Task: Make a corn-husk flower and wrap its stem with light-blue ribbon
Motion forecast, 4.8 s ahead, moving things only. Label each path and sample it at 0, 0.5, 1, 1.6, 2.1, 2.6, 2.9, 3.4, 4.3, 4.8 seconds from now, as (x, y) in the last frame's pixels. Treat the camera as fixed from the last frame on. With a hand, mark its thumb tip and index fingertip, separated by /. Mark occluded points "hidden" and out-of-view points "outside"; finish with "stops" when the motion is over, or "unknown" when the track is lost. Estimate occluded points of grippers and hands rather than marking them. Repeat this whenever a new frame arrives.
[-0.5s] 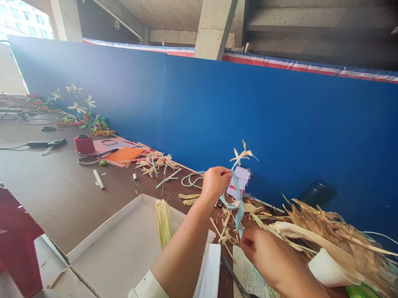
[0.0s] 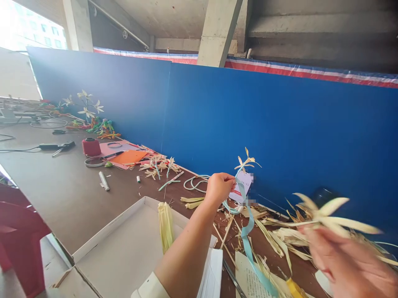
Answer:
corn-husk flower stem with light-blue ribbon: (241, 170) (248, 173) (250, 176) (251, 176) (250, 176) (251, 176) (251, 176) (248, 174) (252, 176) (253, 176)
corn-husk flower on a short stem: (254, 206) (278, 180) (255, 174) (250, 173) (244, 176) (252, 176) (254, 176) (260, 183) (246, 176) (242, 176)
left hand: (234, 181)/(236, 182) (244, 184)/(245, 185) (246, 186)/(247, 187) (245, 187)/(246, 187) stops

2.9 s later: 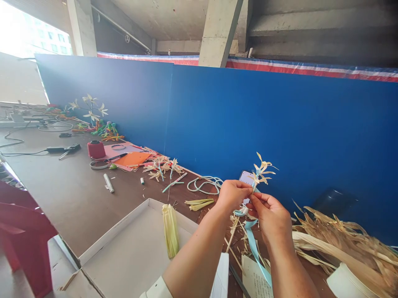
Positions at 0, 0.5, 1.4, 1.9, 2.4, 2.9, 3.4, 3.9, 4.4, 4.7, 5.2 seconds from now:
corn-husk flower stem with light-blue ribbon: (257, 177) (253, 175) (258, 177) (259, 178) (259, 178) (261, 180) (259, 180) (259, 180) (264, 184) stops
corn-husk flower on a short stem: (261, 178) (267, 185) (252, 178) (248, 178) (248, 179) (250, 178) (248, 178) (246, 176) (252, 181) (254, 181) (255, 183)
right hand: (251, 193)/(252, 194) (256, 194)/(257, 197) (254, 192)/(253, 193) (254, 193)/(252, 193) (254, 193)/(253, 193) (254, 193)/(265, 195) (253, 192)/(256, 194) (282, 189)/(280, 185) (255, 193)/(254, 190) stops

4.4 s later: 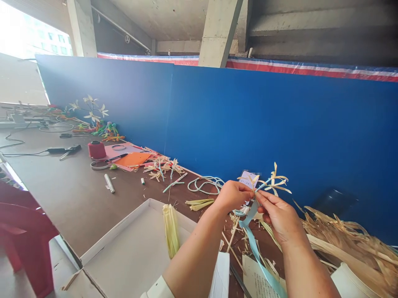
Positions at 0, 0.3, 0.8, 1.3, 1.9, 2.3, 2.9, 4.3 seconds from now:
left hand: (253, 194)/(254, 196) (253, 194)/(252, 192) (255, 195)/(255, 191) (258, 196)/(258, 194) (257, 191)/(254, 189) stops

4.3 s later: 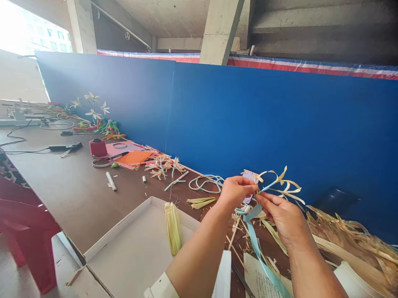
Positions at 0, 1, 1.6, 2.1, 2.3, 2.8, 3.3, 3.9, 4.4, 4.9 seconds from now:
left hand: (258, 188)/(255, 187) (257, 188)/(255, 187) (262, 192)/(260, 187) (268, 197)/(266, 193) (266, 195)/(265, 192) (267, 196)/(267, 194) (269, 193)/(265, 191) (265, 192)/(263, 190) stops
right hand: (257, 195)/(256, 193) (259, 196)/(256, 193) (262, 197)/(259, 195) (264, 197)/(262, 195) (264, 197)/(262, 195) (266, 197)/(264, 198) (265, 195)/(264, 195) (264, 196)/(262, 195) stops

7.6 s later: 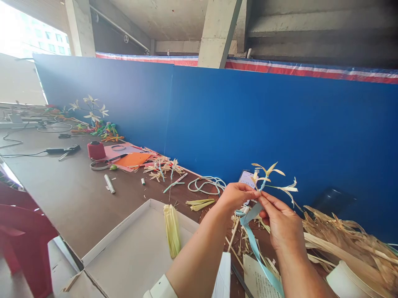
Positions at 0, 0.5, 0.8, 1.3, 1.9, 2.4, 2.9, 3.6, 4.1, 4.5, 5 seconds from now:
corn-husk flower stem with light-blue ribbon: (263, 185) (262, 184) (262, 183) (264, 186) (266, 189) (267, 190) (269, 194) (271, 199) (271, 199) (270, 196) (273, 194)
corn-husk flower on a short stem: (256, 177) (256, 176) (253, 177) (256, 178) (257, 180) (258, 181) (259, 185) (261, 189) (261, 188) (262, 185) (265, 183)
left hand: (262, 194)/(257, 196) (262, 193)/(258, 193) (261, 193)/(257, 193) (258, 195)/(257, 195) (257, 196)/(257, 197) (257, 197)/(258, 196) (260, 203)/(258, 203) (260, 207)/(259, 206) (259, 206)/(259, 205) (259, 202)/(260, 202) (261, 198)/(262, 200)
right hand: (259, 194)/(261, 191) (259, 194)/(260, 189) (259, 194)/(260, 191) (261, 199)/(261, 196) (264, 201)/(264, 199) (261, 205)/(263, 200) (262, 211)/(256, 209) (265, 211)/(261, 211) (263, 208)/(263, 207) (262, 206)/(263, 203) (264, 202)/(266, 203)

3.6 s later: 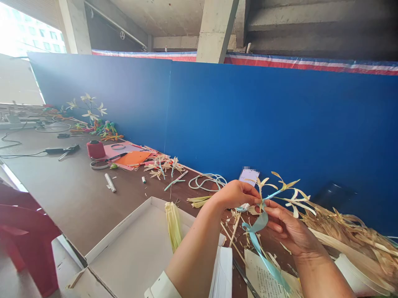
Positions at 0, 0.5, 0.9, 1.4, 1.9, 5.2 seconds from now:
corn-husk flower stem with light-blue ribbon: (272, 195) (272, 194) (272, 191) (274, 190) (270, 188) (247, 171)
corn-husk flower on a short stem: (262, 185) (262, 184) (263, 181) (266, 179) (264, 179) (238, 168)
left hand: (262, 202)/(261, 201) (261, 202)/(260, 201) (260, 197)/(261, 198) (262, 194)/(264, 196) (259, 195)/(260, 195) (241, 182)/(244, 182)
right hand: (266, 206)/(262, 206) (264, 204)/(265, 203) (263, 202)/(264, 199) (266, 198)/(268, 198) (262, 196)/(264, 197) unknown

